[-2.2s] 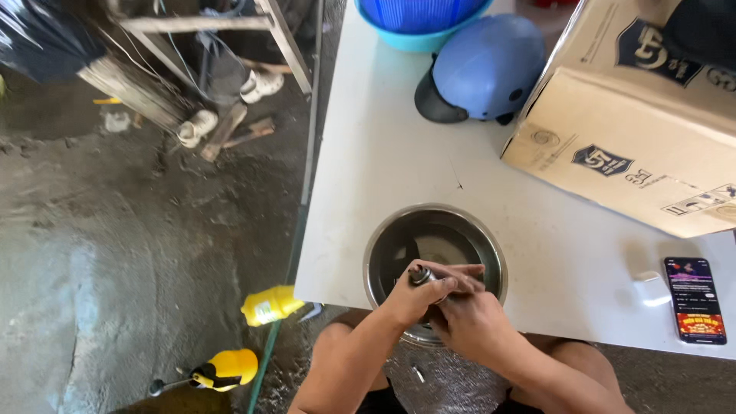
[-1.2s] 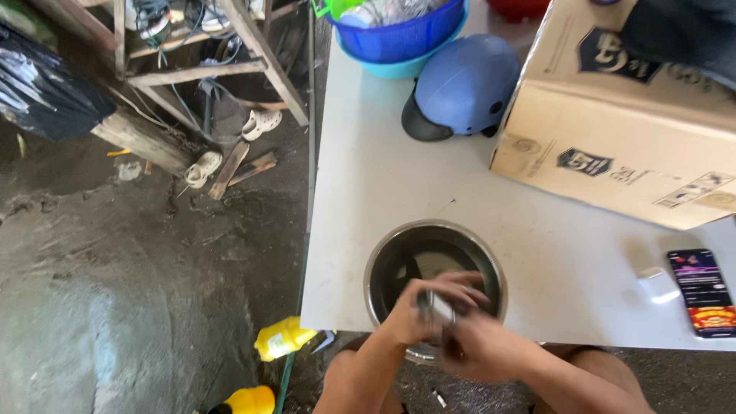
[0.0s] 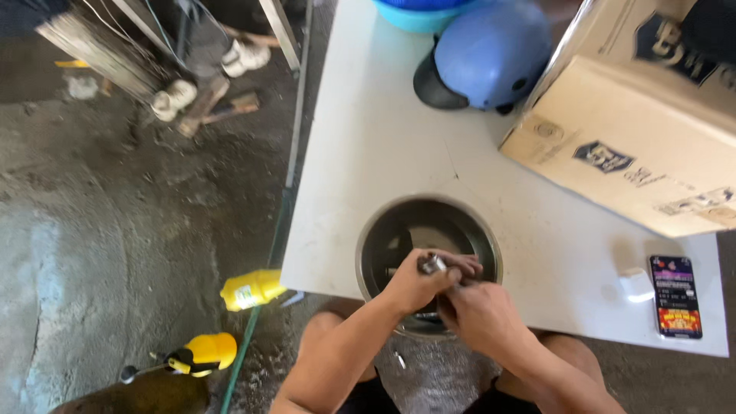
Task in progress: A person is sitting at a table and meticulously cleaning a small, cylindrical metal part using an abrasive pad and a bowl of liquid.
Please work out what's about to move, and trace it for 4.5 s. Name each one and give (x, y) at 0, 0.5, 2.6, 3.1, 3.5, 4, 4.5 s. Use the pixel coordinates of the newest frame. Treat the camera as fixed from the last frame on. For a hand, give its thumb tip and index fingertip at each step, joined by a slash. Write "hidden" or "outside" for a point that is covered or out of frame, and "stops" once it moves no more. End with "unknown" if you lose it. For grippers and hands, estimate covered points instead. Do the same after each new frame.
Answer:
small cylindrical metal part: (437, 267) (433, 283) (426, 296) (423, 294) (423, 281) (430, 264) (425, 268)
left hand: (453, 289)/(477, 289) (459, 307)/(481, 297) (436, 317)/(464, 310) (444, 313)/(463, 309) (453, 295)/(468, 307) (458, 266)/(462, 276) (456, 268)/(457, 287)
right hand: (442, 314)/(450, 315) (436, 327)/(428, 305) (427, 341)/(420, 334) (435, 356)/(409, 332) (419, 342)/(415, 327) (429, 318)/(448, 319) (424, 314)/(440, 311)

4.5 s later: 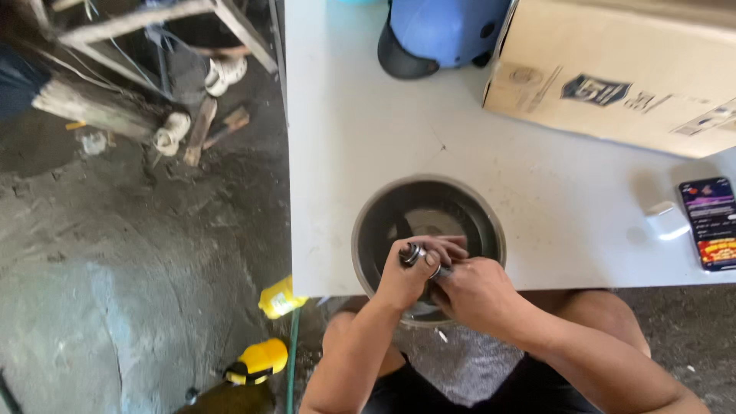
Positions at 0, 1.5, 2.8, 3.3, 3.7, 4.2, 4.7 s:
small cylindrical metal part: (420, 258) (431, 273) (436, 258) (442, 259) (438, 292) (438, 277) (434, 279)
left hand: (442, 255)/(452, 272) (437, 309)/(470, 270) (443, 268)/(449, 258) (444, 277)/(444, 265) (443, 313)/(455, 283) (439, 297)/(453, 267) (445, 299)/(445, 281)
right hand: (432, 302)/(448, 295) (441, 320)/(442, 322) (455, 289)/(467, 291) (448, 294)/(454, 293) (466, 362)/(439, 340) (453, 347)/(432, 320) (453, 347)/(452, 335)

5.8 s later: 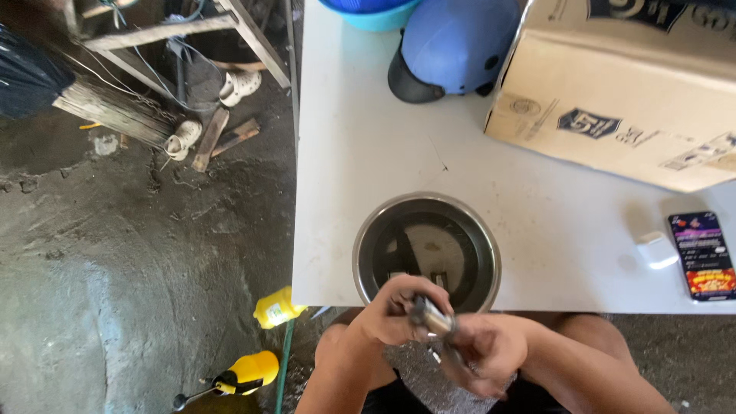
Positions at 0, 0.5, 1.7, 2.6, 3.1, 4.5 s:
small cylindrical metal part: (432, 316) (430, 313) (431, 315) (429, 282) (427, 275) (436, 290)
left hand: (429, 331)/(445, 314) (432, 329)/(441, 309) (429, 338)/(444, 312) (435, 294)/(441, 289) (435, 285)/(437, 286) (442, 311)/(449, 298)
right hand: (462, 390)/(438, 371) (454, 388)/(445, 375) (494, 407)/(413, 336) (436, 328)/(449, 329) (436, 331)/(448, 329) (443, 343)/(459, 333)

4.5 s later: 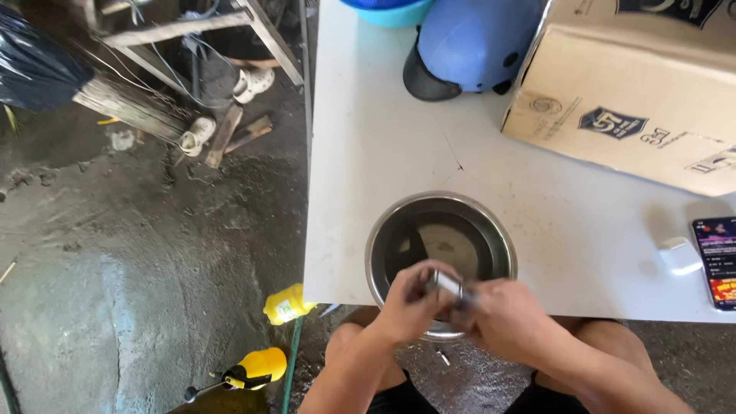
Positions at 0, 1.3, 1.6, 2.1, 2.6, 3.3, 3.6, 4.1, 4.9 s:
small cylindrical metal part: (447, 286) (443, 325) (450, 285) (441, 345) (433, 350) (437, 321) (431, 335) (437, 292) (440, 340)
left hand: (454, 308)/(462, 295) (447, 349)/(465, 330) (458, 306)/(463, 287) (444, 384)/(465, 356) (439, 394)/(456, 373) (446, 356)/(464, 335) (441, 376)/(464, 354) (448, 320)/(461, 306) (450, 362)/(467, 339)
right hand: (453, 340)/(469, 331) (498, 412)/(453, 396) (445, 350)/(453, 326) (519, 409)/(456, 393) outside/(437, 391) (458, 375)/(451, 360) outside/(468, 403) (433, 366)/(448, 349) (505, 404)/(448, 377)

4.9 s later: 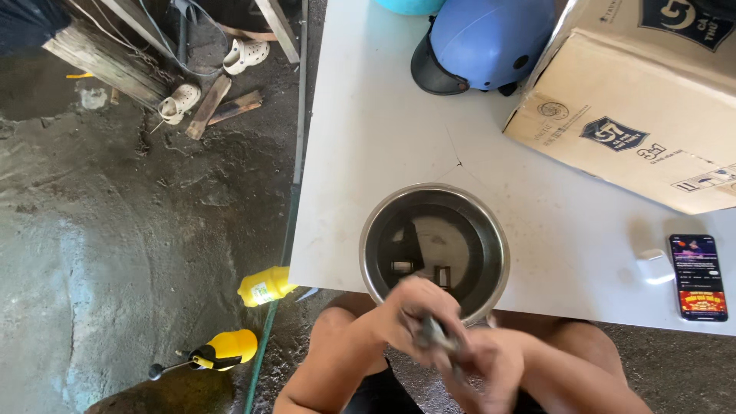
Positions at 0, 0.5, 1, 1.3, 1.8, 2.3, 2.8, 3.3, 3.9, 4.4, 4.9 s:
small cylindrical metal part: (434, 334) (424, 303) (432, 268) (442, 313) (446, 299) (443, 268) (448, 287) (448, 305) (446, 295) (438, 268) (445, 255)
left hand: (446, 355)/(464, 334) (435, 331)/(454, 325) (451, 277)/(454, 283) (443, 358)/(473, 325) (451, 312)/(470, 299) (449, 281)/(452, 271) (439, 298)/(449, 280) (446, 327)/(466, 300) (443, 310)/(461, 288) (448, 279)/(445, 277) (444, 274)/(445, 270)
right hand: (491, 400)/(437, 370) (451, 368)/(452, 367) (442, 317)/(450, 313) (462, 396)/(458, 393) (463, 371)/(464, 369) (443, 299)/(453, 300) (448, 324)/(448, 323) (463, 378)/(426, 335) (461, 364)/(423, 342) (440, 314)/(454, 315) (447, 289)/(459, 294)

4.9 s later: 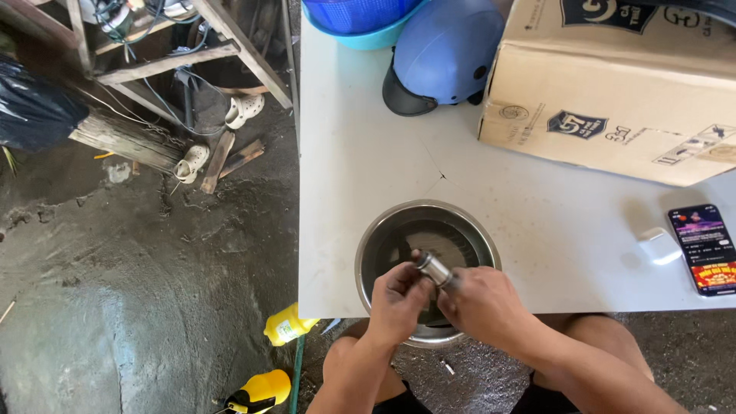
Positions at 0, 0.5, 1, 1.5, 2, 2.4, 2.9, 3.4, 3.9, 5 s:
small cylindrical metal part: (435, 269) (447, 284) (426, 316) (442, 295) (434, 274) (442, 278) (432, 280) (433, 269) hidden (418, 266)
left hand: (432, 288)/(435, 284) (441, 297)/(445, 282) (427, 336)/(441, 311) (443, 316)/(451, 298) (442, 282)/(438, 285) (444, 286)/(447, 287) (443, 303)/(446, 278) (429, 272)/(418, 262) (408, 269)/(408, 260) (418, 268)/(424, 266)
right hand: (444, 302)/(457, 305) (452, 325)/(446, 316) (448, 391)/(401, 347) (451, 352)/(457, 353) (445, 308)/(455, 307) (448, 321)/(459, 329) (441, 333)/(452, 336) (429, 298)/(445, 306) (406, 272)/(422, 258) (429, 308)/(444, 304)

